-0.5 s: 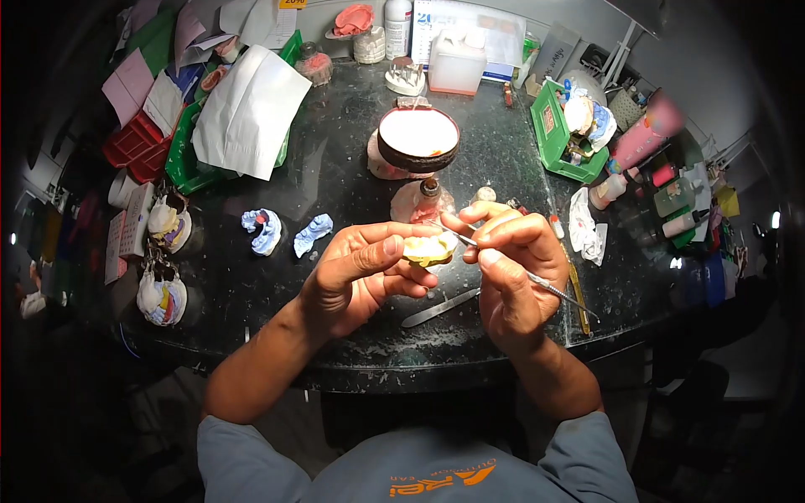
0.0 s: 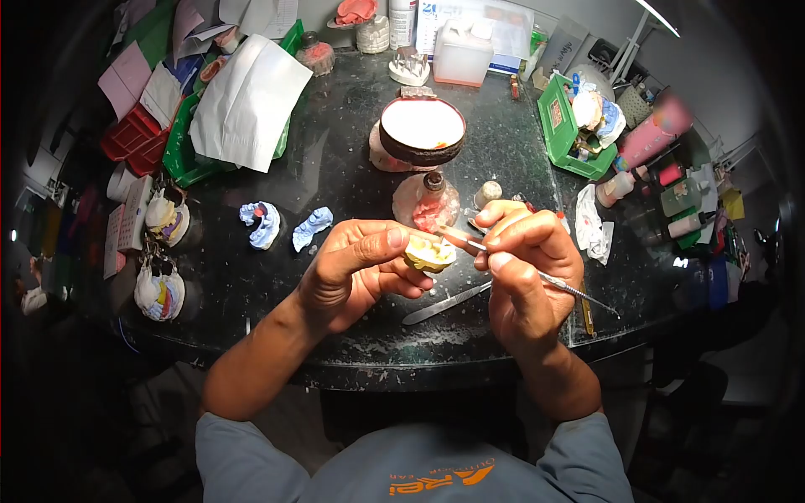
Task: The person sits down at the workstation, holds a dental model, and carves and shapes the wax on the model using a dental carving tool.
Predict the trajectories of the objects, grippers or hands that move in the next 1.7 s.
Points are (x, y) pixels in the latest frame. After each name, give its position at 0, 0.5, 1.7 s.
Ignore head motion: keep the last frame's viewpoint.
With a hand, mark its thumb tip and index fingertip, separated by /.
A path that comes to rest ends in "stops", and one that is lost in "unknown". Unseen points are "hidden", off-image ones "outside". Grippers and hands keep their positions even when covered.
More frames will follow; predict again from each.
thin metal dental carving tool: (528, 270) (526, 251) (527, 273)
left hand: (389, 229)/(432, 241) (394, 230)/(413, 248) unknown
right hand: (499, 253)/(497, 241) (492, 234)/(494, 222) (487, 268)/(488, 257)

